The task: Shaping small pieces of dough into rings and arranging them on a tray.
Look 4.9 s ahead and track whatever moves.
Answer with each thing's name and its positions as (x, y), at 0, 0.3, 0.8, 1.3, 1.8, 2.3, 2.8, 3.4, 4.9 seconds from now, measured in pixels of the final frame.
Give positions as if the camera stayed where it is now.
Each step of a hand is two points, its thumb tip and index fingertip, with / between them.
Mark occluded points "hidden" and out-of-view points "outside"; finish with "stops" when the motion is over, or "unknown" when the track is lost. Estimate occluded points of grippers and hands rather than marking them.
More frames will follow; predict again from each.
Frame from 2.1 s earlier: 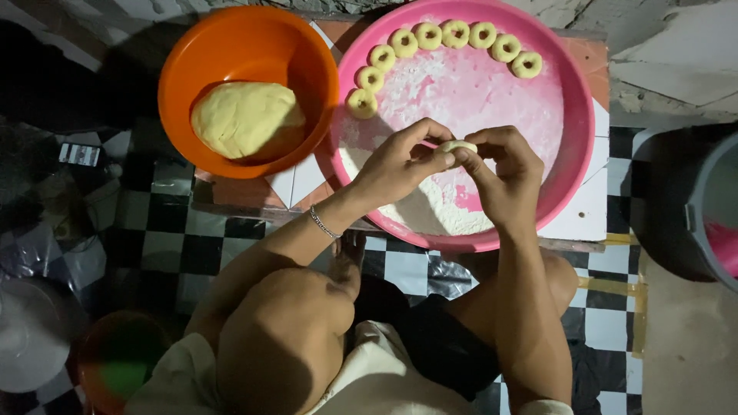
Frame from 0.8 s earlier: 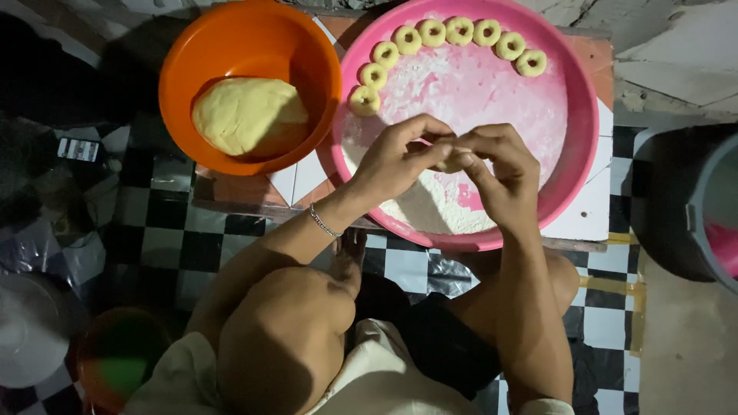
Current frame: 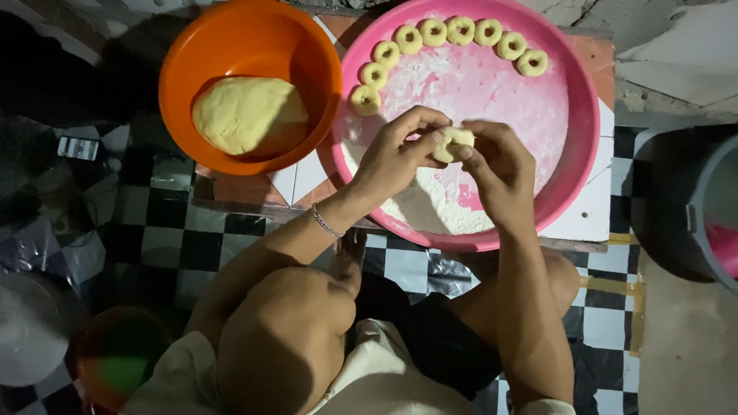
left hand: (441, 131)/(451, 119) (451, 140)/(446, 133) (452, 144)/(457, 133) (450, 141)/(458, 127) (454, 144)/(453, 138) (455, 148)/(459, 140) (453, 151)/(450, 144) (450, 141)/(453, 131) (457, 147)/(457, 139)
right hand: (459, 145)/(460, 128) (462, 145)/(465, 132) (459, 147)/(468, 132) (460, 150)/(458, 137) (463, 147)/(465, 132) (463, 150)/(465, 130) (461, 149)/(467, 133) (455, 149)/(463, 129) (460, 148)/(474, 136)

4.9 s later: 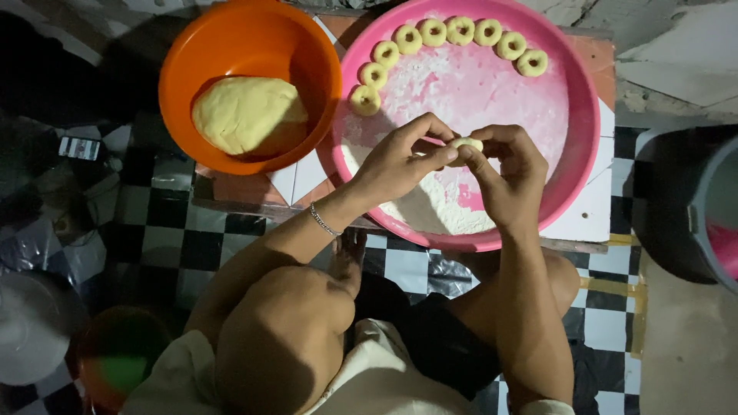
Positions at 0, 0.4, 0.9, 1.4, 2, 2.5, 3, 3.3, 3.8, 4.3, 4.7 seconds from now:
small piece of yellow dough: (465, 149) (457, 152) (453, 157) (459, 154) (462, 154) (464, 148) (459, 146) (453, 149) (462, 148) (455, 150) (449, 152)
right hand: (459, 148)/(473, 136) (457, 149)/(465, 134) (461, 149)/(463, 139) (460, 150)/(466, 140) (459, 150)/(463, 138) (461, 147)/(469, 132) (458, 146)/(467, 133) (467, 146)/(467, 140) (457, 148)/(471, 137) (452, 149)/(466, 134) (462, 149)/(460, 143)

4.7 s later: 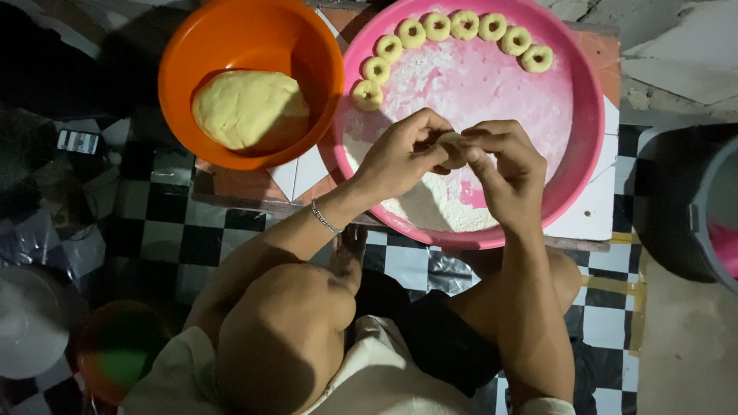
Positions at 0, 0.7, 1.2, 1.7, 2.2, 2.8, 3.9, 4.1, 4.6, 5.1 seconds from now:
small piece of yellow dough: (453, 149) (455, 150) (457, 148) (466, 145) (458, 147) (459, 149) (467, 143) (461, 139) (461, 141) (460, 145)
left hand: (451, 149)/(456, 136) (446, 138)/(458, 124) (449, 143)/(454, 128) (455, 145)/(456, 135) (456, 141)/(460, 127) (456, 142)/(460, 131) (460, 143)/(459, 138) (454, 134)/(456, 125) (455, 132)/(457, 124) (457, 142)/(460, 128)
right hand: (466, 146)/(464, 140) (464, 144)/(469, 130) (467, 143)/(471, 134) (462, 142)/(474, 131) (461, 143)/(474, 125) (462, 146)/(473, 129) (465, 142)/(472, 126) (457, 147)/(469, 119) (461, 143)/(468, 123) (463, 144)/(467, 128)

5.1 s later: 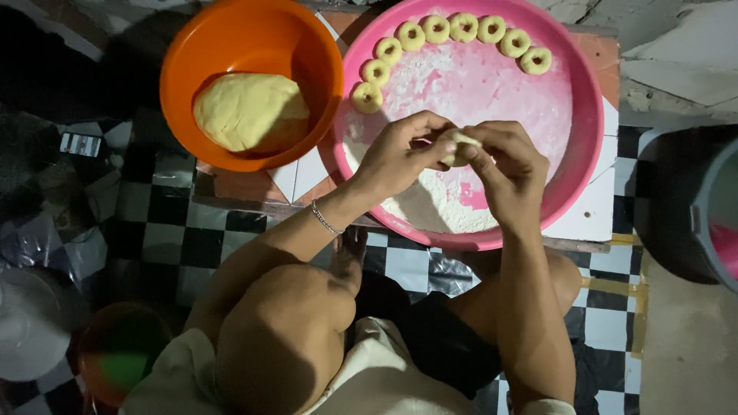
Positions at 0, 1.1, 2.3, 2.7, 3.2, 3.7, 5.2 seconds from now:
left hand: (456, 143)/(459, 129) (453, 141)/(453, 133) (448, 142)/(452, 122) (455, 144)/(456, 136) (454, 140)/(456, 128) (456, 137)/(463, 120) (449, 157)/(460, 130)

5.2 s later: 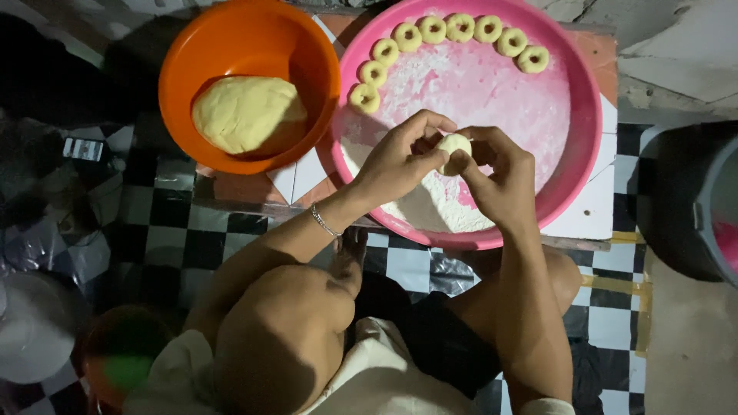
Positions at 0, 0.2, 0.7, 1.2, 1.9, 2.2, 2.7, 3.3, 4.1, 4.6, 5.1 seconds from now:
small piece of yellow dough: (454, 151) (446, 153) (446, 135) (438, 129) (442, 130) (440, 132) (451, 133) (455, 136) (453, 132) (446, 130) (456, 121)
left hand: (443, 157)/(453, 131) (440, 158)/(453, 130) (436, 140)/(447, 110) (428, 134)/(440, 102) (441, 137)/(453, 90) (447, 117)/(451, 89) (448, 114)/(461, 102) (451, 119)/(462, 90) (442, 120)/(454, 95) (439, 105)/(450, 90) (438, 111)/(449, 80)
right hand: (448, 153)/(454, 134) (440, 157)/(449, 130) (442, 140)/(443, 115) (434, 138)/(434, 114) (438, 139)/(438, 114) (440, 138)/(438, 112) (453, 135)/(457, 111) (466, 131)/(458, 113) (467, 124)/(458, 107) (457, 130)/(453, 111) (462, 128)/(462, 105)

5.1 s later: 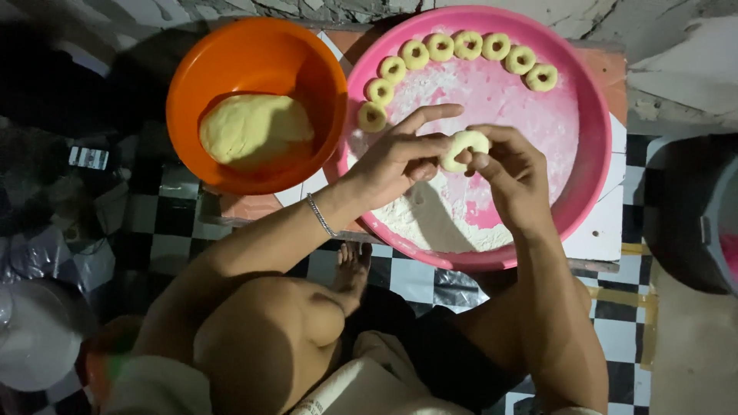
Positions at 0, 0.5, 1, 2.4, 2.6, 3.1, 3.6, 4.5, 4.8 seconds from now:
small piece of yellow dough: (465, 151) (455, 159) (455, 165) (453, 169) (450, 171) (451, 170) (454, 171) (453, 166) (453, 162)
left hand: (447, 142)/(458, 109) (439, 144)/(455, 119) (443, 142)/(462, 127) (449, 152)/(460, 132) (448, 149)/(462, 136) (443, 146)/(460, 132) (448, 152)/(458, 130) (449, 152)/(455, 128) (447, 153)/(454, 121)
right hand: (471, 159)/(471, 134) (464, 160)/(456, 138) (465, 162)/(456, 140) (469, 159)/(456, 144) (470, 159)/(454, 145) (462, 168)/(451, 154) (463, 166)/(451, 150) (465, 166)/(453, 144) (460, 171)/(457, 140)

